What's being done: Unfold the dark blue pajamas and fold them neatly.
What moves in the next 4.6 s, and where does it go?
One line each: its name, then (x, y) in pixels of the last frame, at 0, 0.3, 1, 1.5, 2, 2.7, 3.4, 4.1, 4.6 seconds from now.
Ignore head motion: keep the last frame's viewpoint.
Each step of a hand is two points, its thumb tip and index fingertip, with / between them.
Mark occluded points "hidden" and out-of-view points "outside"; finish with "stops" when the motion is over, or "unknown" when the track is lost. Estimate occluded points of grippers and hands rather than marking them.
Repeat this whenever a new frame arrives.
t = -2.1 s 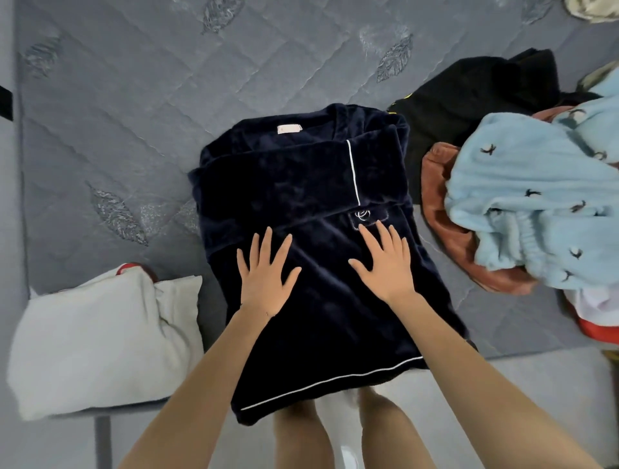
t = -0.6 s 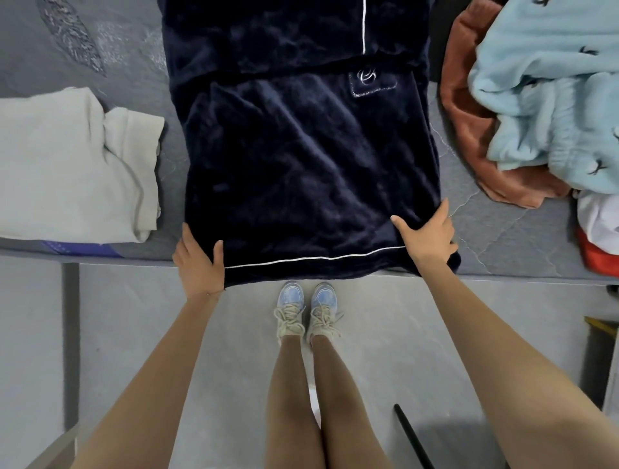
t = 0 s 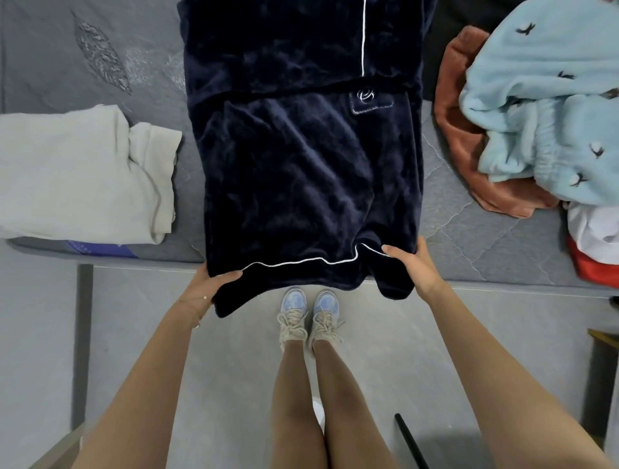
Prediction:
dark blue velvet pajama top: (309, 126) (309, 125) (305, 116) (295, 47) (297, 18) (302, 32) (308, 12) (305, 17) (302, 14)
left hand: (244, 273)/(231, 256) (240, 281)/(232, 266) (235, 178)/(230, 167) (210, 47)/(211, 42) outside (264, 3)/outside outside (328, 55)/(324, 12) outside
right hand: (380, 247)/(396, 233) (371, 268)/(390, 242) (364, 172)/(368, 162) (402, 41)/(399, 44) outside outside outside outside outside

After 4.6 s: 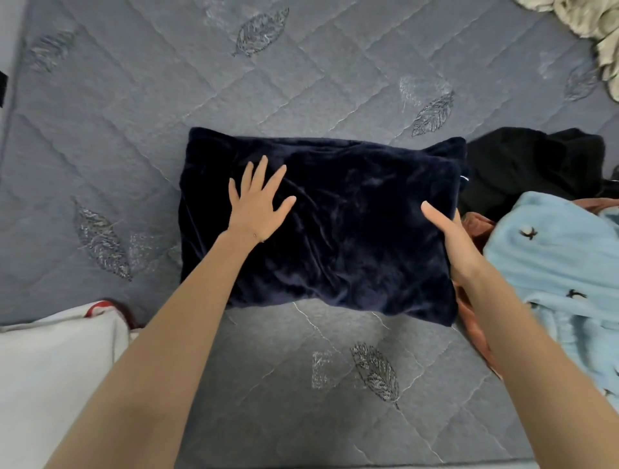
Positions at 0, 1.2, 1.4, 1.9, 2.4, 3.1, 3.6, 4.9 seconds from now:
dark blue velvet pajama top: (321, 224) (258, 218) (265, 217) (271, 222) (307, 314) (299, 312) (303, 303) (267, 282)
left hand: (292, 196)/(282, 167) (176, 261)/(160, 242) (198, 267)/(181, 252) (218, 282)/(226, 269) (260, 387)/(251, 353) (259, 389)/(244, 352) (247, 300)/(212, 272) (130, 363)/(145, 345)
right hand: (418, 204)/(423, 192) (243, 214)/(267, 172) (256, 228)/(313, 200) (291, 222)/(297, 213) (339, 367)/(349, 330) (315, 316)/(323, 281) (352, 329)/(375, 320) (312, 315)/(305, 299)

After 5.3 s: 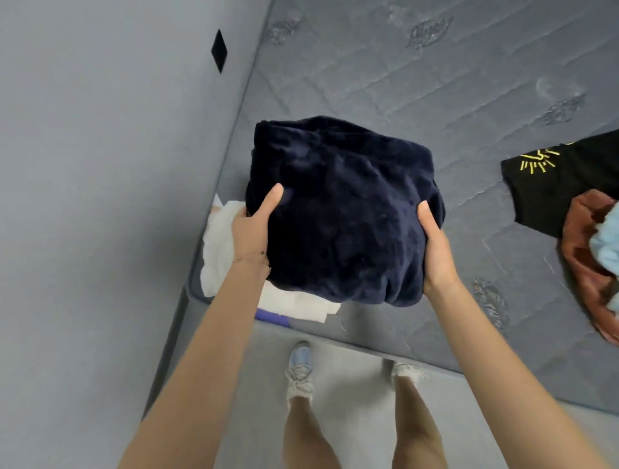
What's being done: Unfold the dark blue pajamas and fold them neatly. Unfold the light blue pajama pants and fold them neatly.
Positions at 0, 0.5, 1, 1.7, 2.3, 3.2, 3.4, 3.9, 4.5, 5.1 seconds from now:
dark blue velvet pajama top: (345, 211) (285, 247) (284, 247) (236, 222) stops
light blue patterned pajama pants: (607, 247) (607, 247) (607, 247) (607, 247) (607, 247) (607, 247) (607, 247) (607, 247) (618, 289) outside
left hand: (285, 189)/(279, 195) (219, 230)/(217, 239) (218, 237)/(209, 240) (401, 283)/(380, 234) outside outside outside outside outside outside
right hand: (417, 202)/(397, 207) (321, 244)/(326, 244) (314, 251)/(331, 253) (482, 334)/(518, 295) outside outside outside outside outside outside

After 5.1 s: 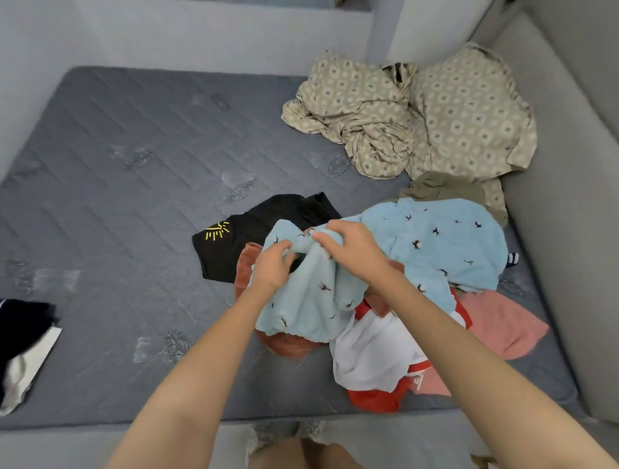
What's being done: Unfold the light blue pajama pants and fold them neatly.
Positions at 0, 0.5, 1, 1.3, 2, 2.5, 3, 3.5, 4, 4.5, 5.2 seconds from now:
light blue patterned pajama pants: (309, 285) (231, 269) (40, 318) (9, 331) (35, 289) (104, 313) (132, 328) (144, 334) (115, 319) (69, 303) outside
left hand: (292, 251)/(292, 250) (152, 208)/(150, 222) outside outside outside (41, 303)/(38, 308) (91, 278)/(92, 270) (122, 263)/(122, 269) (58, 260)/(47, 266) outside outside
right hand: (316, 232)/(334, 247) (230, 196)/(252, 227) outside/(2, 263) outside (11, 264)/(20, 289) (81, 325)/(90, 335) (126, 282)/(148, 271) (152, 261)/(156, 276) (135, 262)/(133, 270) (82, 245)/(82, 253) (17, 273)/(47, 263)

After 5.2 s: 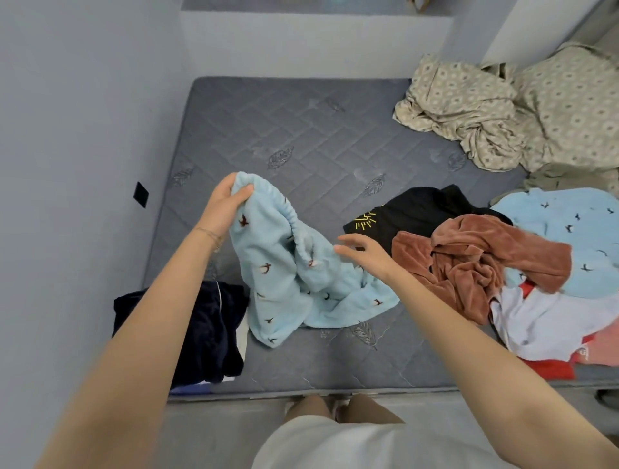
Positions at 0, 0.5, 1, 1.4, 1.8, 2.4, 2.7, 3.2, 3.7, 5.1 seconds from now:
light blue patterned pajama pants: (295, 271) (296, 259) (302, 245) (304, 238) (300, 225) (311, 185) (313, 187) (312, 198) (324, 200) (323, 221)
left hand: (251, 185)/(255, 181) (259, 162)/(264, 161) (215, 157)/(215, 155) (218, 160)/(217, 149) (220, 131)/(221, 125) (201, 93)/(195, 83) (217, 99)/(215, 93) (238, 129)/(238, 128) (325, 148)/(317, 143) (314, 169)/(316, 167)
right hand: (334, 247)/(337, 240) (311, 252)/(317, 245) (356, 213)/(381, 219) (360, 203)/(365, 203) (361, 203)/(364, 203) (386, 111)/(384, 112) (384, 122)/(380, 114) (371, 133)/(378, 142) (336, 124)/(321, 138) (326, 168)/(324, 162)

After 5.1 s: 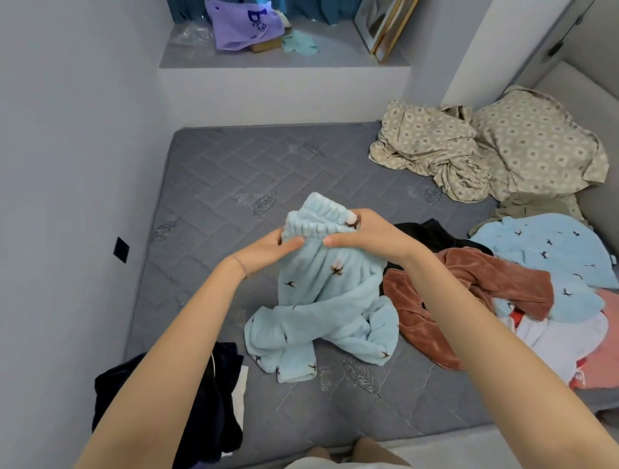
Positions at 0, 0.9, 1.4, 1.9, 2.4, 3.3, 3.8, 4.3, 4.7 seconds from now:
light blue patterned pajama pants: (324, 290) (333, 288) (408, 293) (377, 302) (373, 308) (367, 305) (368, 302) (385, 297) (393, 303)
left hand: (309, 237)/(310, 230) (332, 212)/(322, 223) (424, 250)/(417, 255) (418, 270)/(413, 269) (369, 291)/(364, 272) (281, 325)/(280, 325) (307, 312)/(301, 305) (330, 294)/(334, 293) (365, 297)/(365, 290)
right hand: (323, 240)/(320, 231) (380, 217)/(362, 215) (458, 254)/(456, 251) (448, 278)/(454, 281) (398, 288)/(408, 269) (308, 331)/(313, 297) (317, 304)/(318, 302) (345, 309)/(347, 287) (382, 298)/(383, 291)

